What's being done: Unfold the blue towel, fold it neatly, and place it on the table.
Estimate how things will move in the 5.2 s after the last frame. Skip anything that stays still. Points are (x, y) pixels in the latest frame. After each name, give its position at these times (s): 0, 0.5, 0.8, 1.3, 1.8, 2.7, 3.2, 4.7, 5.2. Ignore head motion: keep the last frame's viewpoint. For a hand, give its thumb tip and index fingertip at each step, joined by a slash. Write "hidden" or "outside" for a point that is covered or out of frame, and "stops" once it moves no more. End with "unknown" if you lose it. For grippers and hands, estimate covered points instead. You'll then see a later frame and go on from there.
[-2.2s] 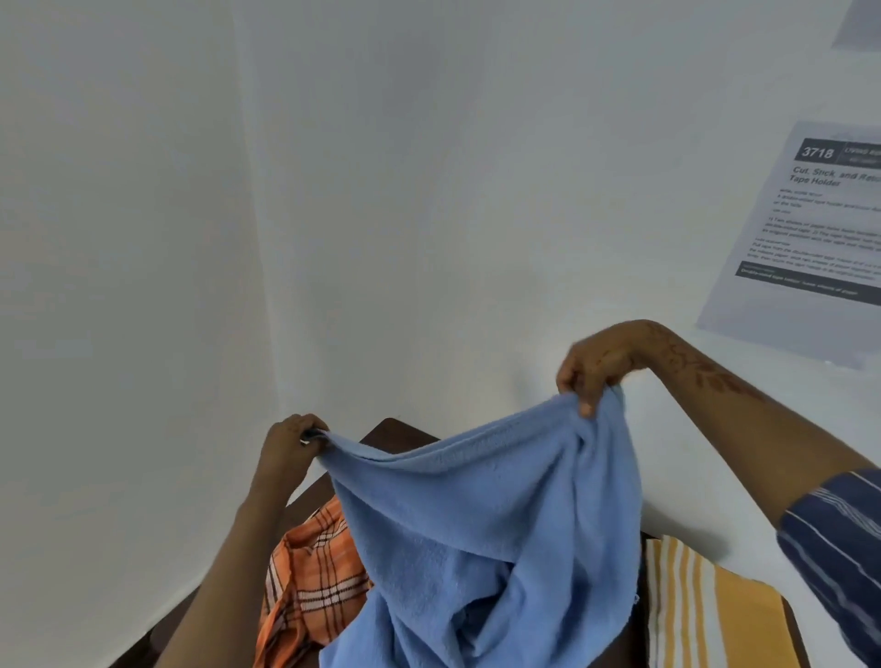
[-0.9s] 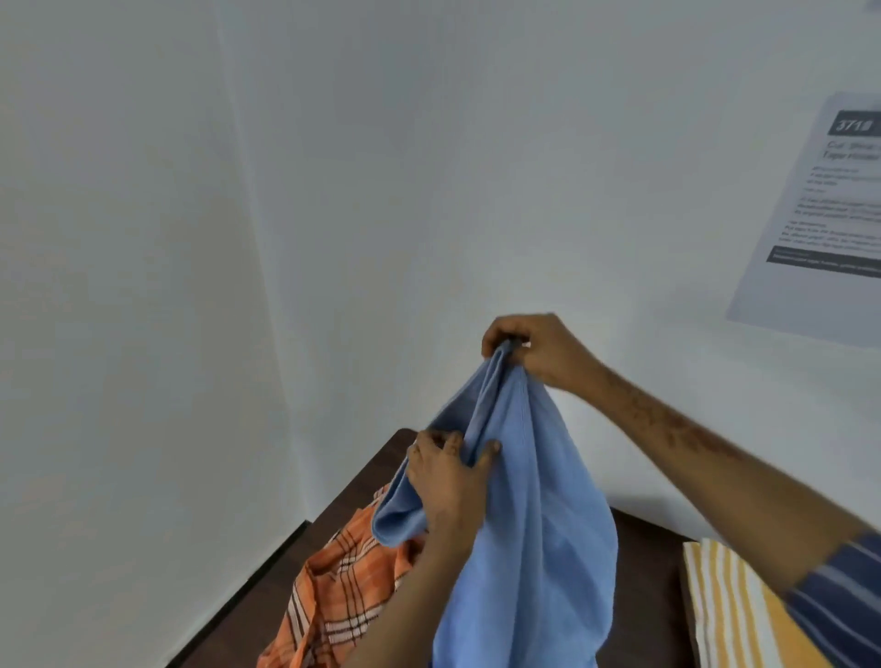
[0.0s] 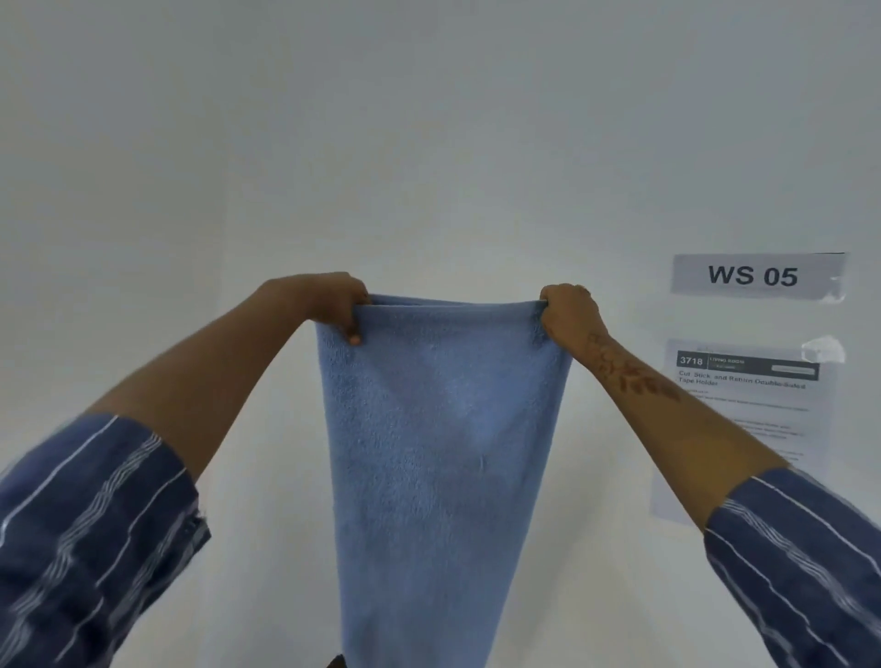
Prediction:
blue towel: (438, 475) (438, 518) (435, 539) (418, 522) (478, 532) (547, 548) (528, 562) (618, 538) (578, 547)
left hand: (356, 342)/(354, 324) (357, 354)/(348, 343) (356, 350)/(351, 342) (355, 316)/(357, 316) (385, 321)/(383, 317) (429, 348)/(427, 345) (442, 376)/(437, 363) (611, 366)/(589, 334) (581, 359)/(591, 323)
right hand: (558, 315)/(548, 321) (548, 344)/(542, 355) (537, 370)/(523, 380) (497, 399)/(499, 392) (552, 366)/(561, 351) (615, 349)/(617, 364) (606, 404)/(592, 381) (608, 356)/(608, 346) (636, 394)/(656, 364)

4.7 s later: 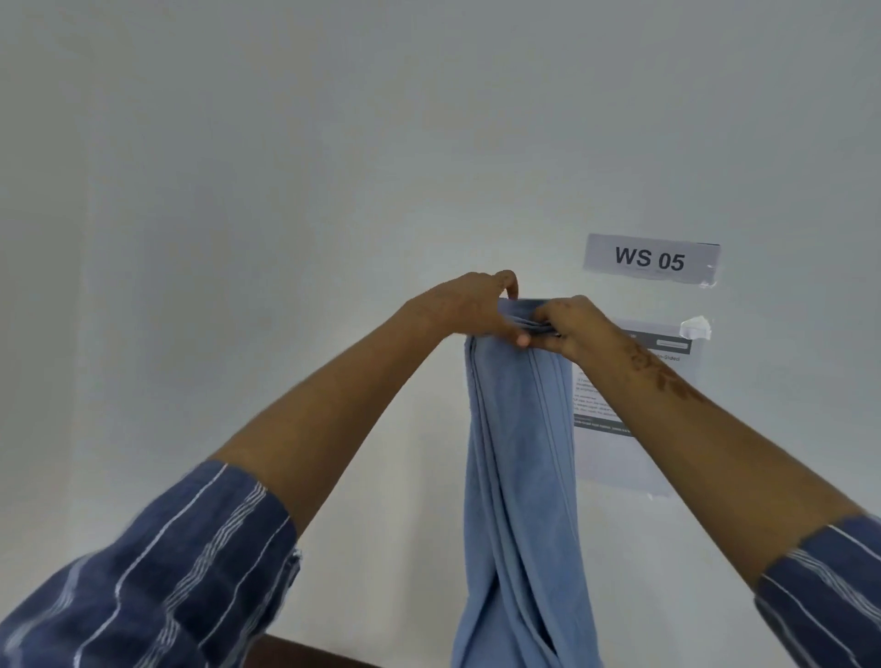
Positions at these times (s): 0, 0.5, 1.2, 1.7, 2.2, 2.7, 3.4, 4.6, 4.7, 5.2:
blue towel: (523, 496) (486, 506) (523, 554) (521, 545) (557, 577) (563, 582) (538, 624) (499, 513) (502, 508) (492, 522)
left hand: (529, 333)/(510, 302) (501, 326)/(513, 291) (486, 362)/(484, 349) (556, 364)/(538, 332) outside outside (558, 447)/(521, 401) (426, 302)/(432, 298) (421, 296)/(425, 289) (441, 305)/(441, 309)
right hand: (526, 324)/(526, 315) (549, 362)/(568, 334) (549, 379)/(564, 361) (562, 388)/(563, 362) (558, 395)/(551, 372) (598, 375)/(593, 357) (556, 404)/(538, 387) (654, 364)/(640, 365) (639, 338)/(623, 345) (579, 389)/(572, 373)

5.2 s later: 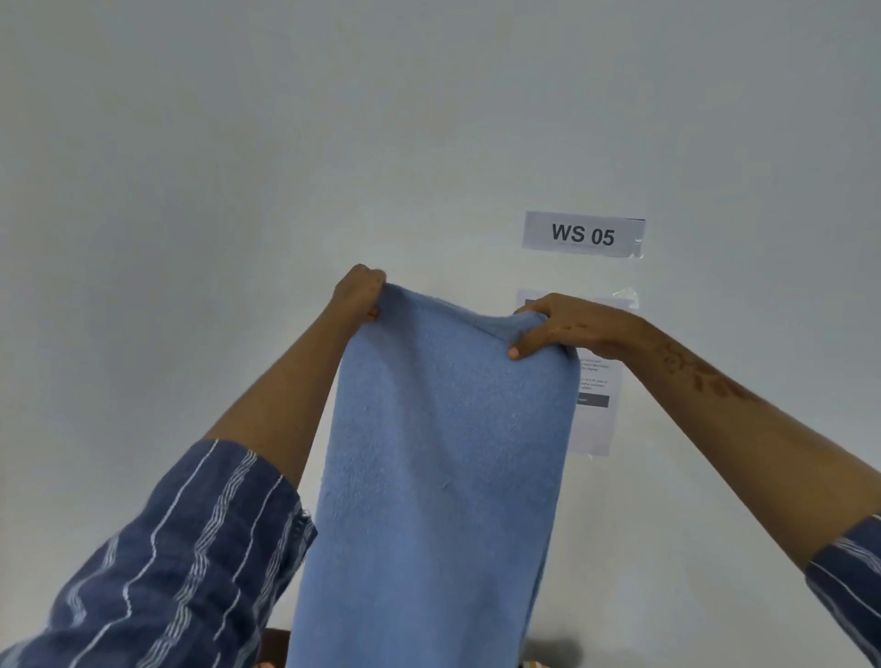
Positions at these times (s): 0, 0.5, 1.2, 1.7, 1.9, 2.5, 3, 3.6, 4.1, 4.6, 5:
blue towel: (434, 489) (414, 523) (469, 512) (441, 520) (434, 529) (483, 533) (490, 532) (477, 557) (437, 565) outside outside
left hand: (380, 285)/(381, 290) (419, 324)/(445, 312) (458, 338)/(466, 309) (411, 334)/(400, 346) (429, 324)/(433, 318) (463, 307)/(446, 299) (449, 544)/(424, 521) (447, 643)/(424, 636) (385, 625)/(374, 597) outside/(302, 664) outside
right hand: (507, 359)/(503, 344) (453, 398)/(429, 366) (479, 370)/(476, 302) (471, 385)/(467, 343) (482, 396)/(487, 368) (503, 319)/(506, 323) (513, 321)/(519, 324) (530, 350)/(539, 326) (567, 393)/(572, 392) (599, 594)/(598, 593) outside

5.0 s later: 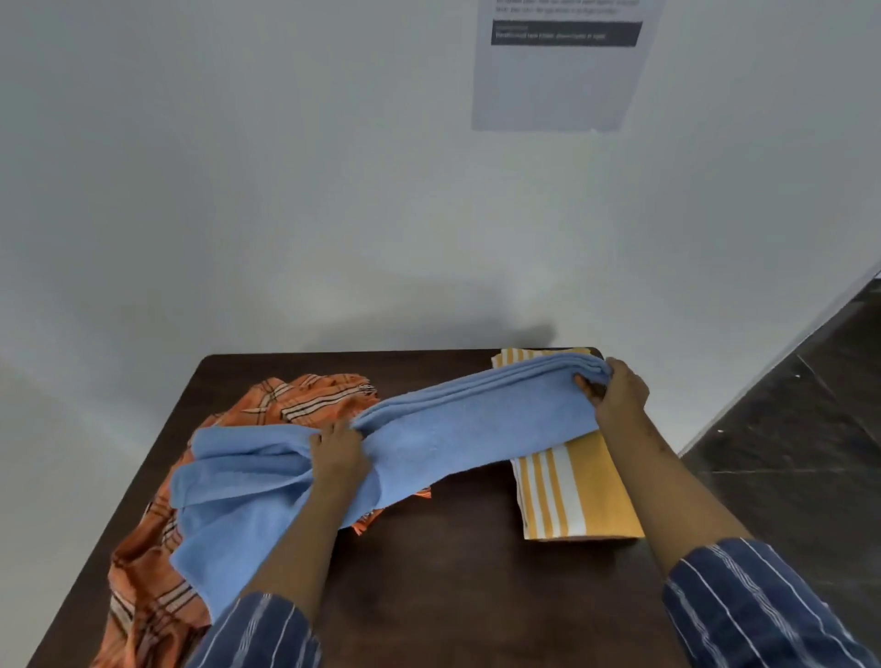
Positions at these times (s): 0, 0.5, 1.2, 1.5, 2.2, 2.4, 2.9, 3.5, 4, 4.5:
blue towel: (399, 443) (402, 450) (423, 478) (432, 487) (414, 494) (433, 485) (426, 484) (400, 496) (396, 488) (391, 496)
left hand: (359, 449)/(357, 432) (385, 528)/(389, 512) (245, 616)/(231, 634) (265, 614)/(251, 624) (189, 605)/(167, 605) (223, 614)/(220, 612) (296, 596)/(299, 567) (243, 597)/(232, 604) (233, 602)/(243, 577) (203, 617)/(204, 645)
right hand: (605, 361)/(602, 366) (642, 412)/(637, 410) (449, 509)/(436, 490) (391, 615)/(353, 555) (360, 590)/(359, 587) (356, 616)/(365, 596) (227, 528)/(251, 493) (249, 481)/(251, 458) (234, 488)/(229, 458) (254, 468)/(249, 461)

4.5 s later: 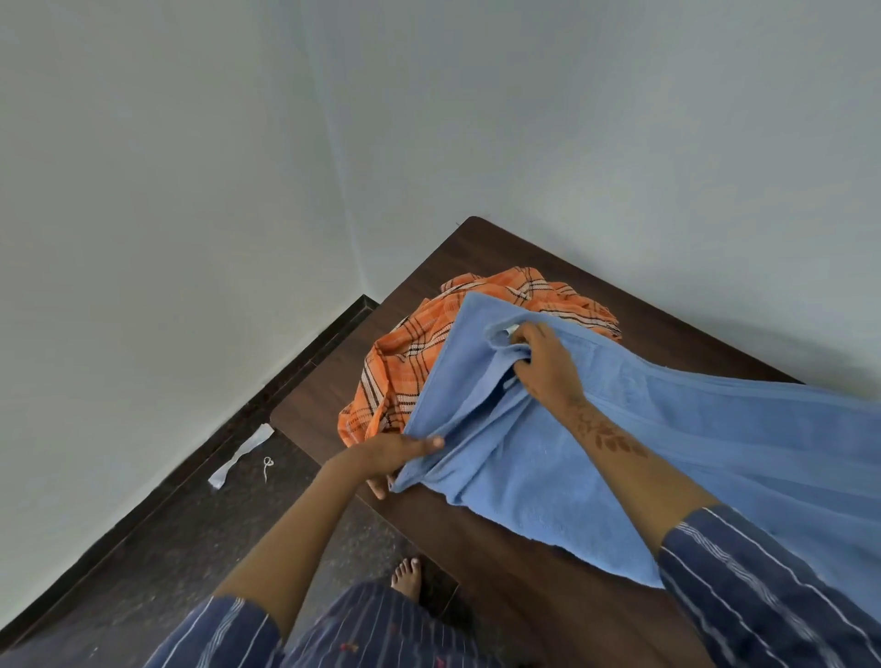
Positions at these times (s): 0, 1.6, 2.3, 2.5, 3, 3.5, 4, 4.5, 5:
blue towel: (647, 461) (642, 468) (657, 475) (651, 477) (681, 498) (716, 467) (687, 401) (677, 411) (667, 416)
left hand: (438, 441)/(416, 456) (390, 480)/(387, 472) (461, 457)/(434, 465) (463, 455)/(445, 457) (479, 466)/(446, 473) (503, 381)/(479, 377) (543, 262)/(537, 289) (513, 348)/(470, 351) (458, 335)/(436, 340)
right hand: (522, 351)/(520, 341) (487, 503)/(477, 488) (794, 564)/(801, 546) outside outside outside outside (710, 403)/(724, 394) (622, 404)/(642, 383)

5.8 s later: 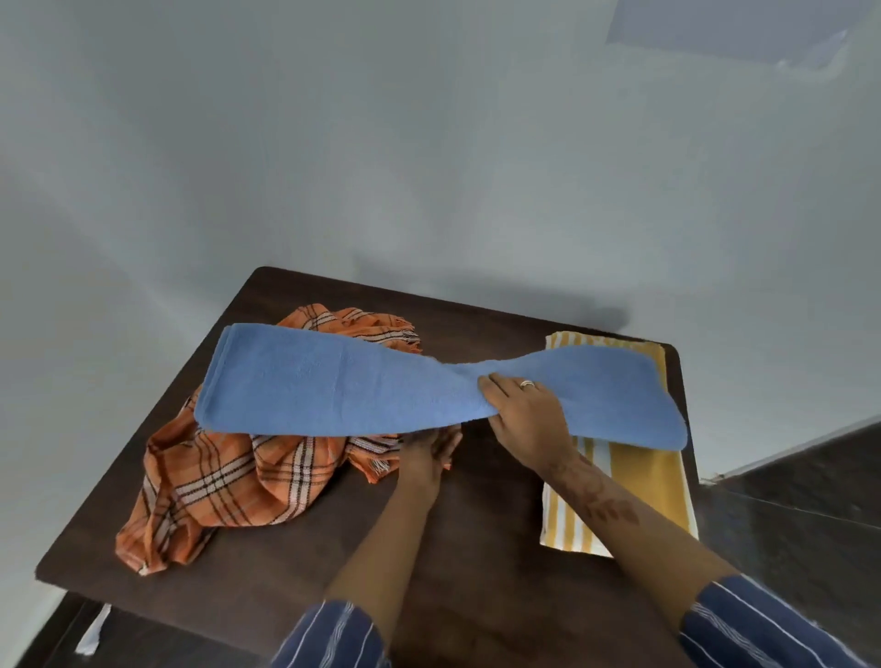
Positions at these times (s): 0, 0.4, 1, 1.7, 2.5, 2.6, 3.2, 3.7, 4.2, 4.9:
blue towel: (447, 391) (431, 305) (443, 357) (483, 256) (437, 505) (433, 506) (435, 500) (443, 491) (462, 472) (465, 476)
right hand: (492, 403)/(484, 384) (485, 335)/(492, 295) (514, 157)/(498, 185) (549, 183)/(558, 192) (488, 478)/(485, 503) (477, 469)/(490, 482) (476, 430)/(494, 434) (512, 404)/(509, 391) (518, 370)/(528, 374) (475, 410)/(493, 387)

